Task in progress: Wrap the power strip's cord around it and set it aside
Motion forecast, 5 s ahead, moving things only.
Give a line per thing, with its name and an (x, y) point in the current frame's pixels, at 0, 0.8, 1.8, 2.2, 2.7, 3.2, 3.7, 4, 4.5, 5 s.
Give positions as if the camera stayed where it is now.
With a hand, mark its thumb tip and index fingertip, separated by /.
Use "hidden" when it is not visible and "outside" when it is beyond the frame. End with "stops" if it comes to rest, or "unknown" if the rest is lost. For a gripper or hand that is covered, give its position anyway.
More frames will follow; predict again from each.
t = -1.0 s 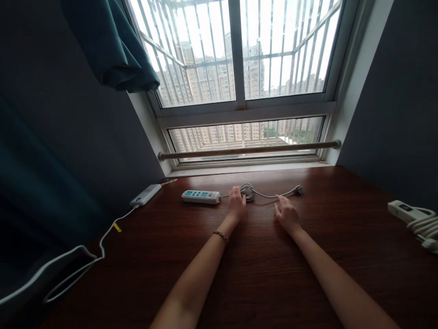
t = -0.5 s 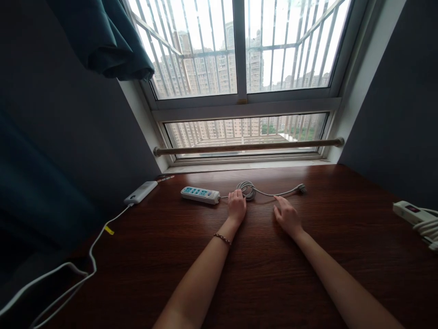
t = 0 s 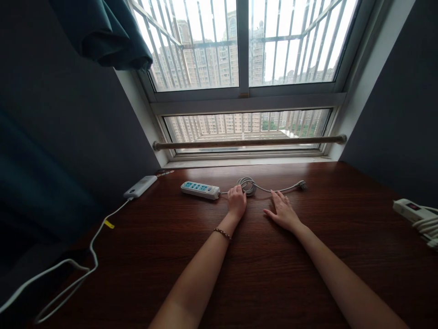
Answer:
white power strip with blue sockets and cord: (201, 190) (203, 191) (203, 192) (199, 191) (219, 198) (222, 197) (223, 197) (223, 200) stops
left hand: (245, 193)/(242, 187) (249, 196)/(238, 183) (241, 185)/(232, 183) (230, 182)/(229, 180) (244, 178)/(240, 174) (239, 170)/(234, 169) (244, 173)/(234, 167) (245, 176)/(241, 170) (247, 183)/(242, 174) (244, 186)/(242, 176)
right hand: (266, 210)/(271, 191) (267, 208)/(265, 198) (291, 186)/(286, 176) (272, 203)/(269, 204) (243, 184)/(249, 180) (241, 182)/(242, 175) (241, 180)/(247, 171) (240, 188)/(242, 172) (241, 193)/(243, 175) (243, 190)/(243, 177)

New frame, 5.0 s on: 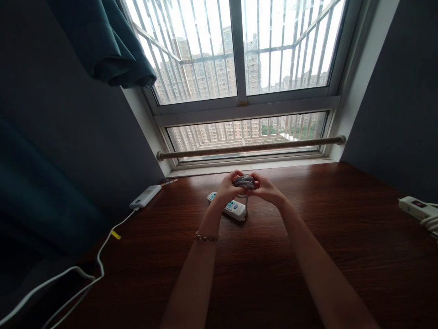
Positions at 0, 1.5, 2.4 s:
left hand: (247, 191)/(245, 181) (240, 196)/(237, 190) (233, 198)/(231, 193)
right hand: (246, 195)/(246, 182) (251, 187)/(247, 188) (263, 175)/(259, 177)

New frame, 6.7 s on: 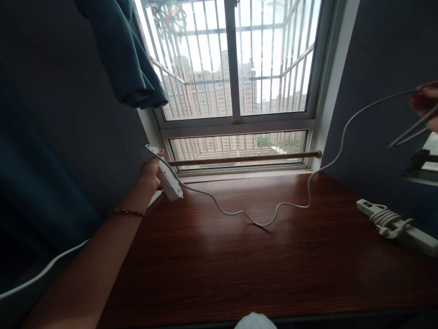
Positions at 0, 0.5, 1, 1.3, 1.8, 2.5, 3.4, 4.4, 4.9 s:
white power strip with blue sockets and cord: hidden (167, 187) (174, 190) (173, 197) (177, 190) (170, 198) (181, 171) (149, 176) (148, 173)

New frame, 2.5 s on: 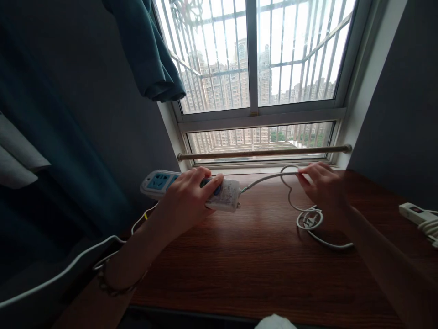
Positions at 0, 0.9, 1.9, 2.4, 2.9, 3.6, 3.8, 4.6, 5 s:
white power strip with blue sockets and cord: (192, 189) (201, 163) (172, 167) (170, 164) (187, 159) (208, 173) (217, 170) (229, 191) (221, 185)
left hand: (212, 198)/(222, 178) (214, 159)/(203, 148) (200, 166)/(193, 160) (182, 166)/(157, 162) (199, 163)/(178, 156) (224, 178)/(223, 160) (231, 177)/(232, 160) (240, 199)/(243, 191) (237, 192)/(239, 178)
right hand: (299, 176)/(300, 178) (302, 194)/(316, 204) (353, 223)/(360, 261) (339, 120)/(341, 120) (418, 67)/(423, 52) (324, 184)/(320, 185) (274, 174)/(266, 172) (263, 184)/(262, 187) (258, 185)/(258, 188)

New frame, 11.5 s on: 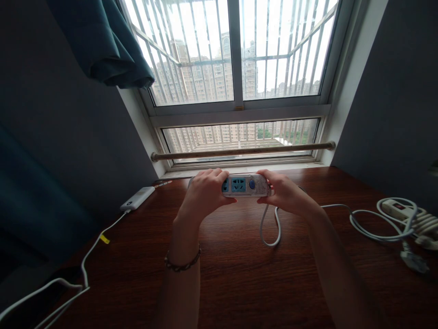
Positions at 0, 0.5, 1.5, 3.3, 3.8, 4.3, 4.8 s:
white power strip with blue sockets and cord: (229, 185) (228, 185) (228, 185) (225, 181) (227, 182) (223, 170) (215, 171)
left hand: (237, 200)/(229, 181) (236, 201)/(229, 181) (236, 201)/(229, 181) (234, 197)/(223, 177) (238, 199)/(226, 177) (237, 183)/(222, 173) (211, 160)/(228, 168)

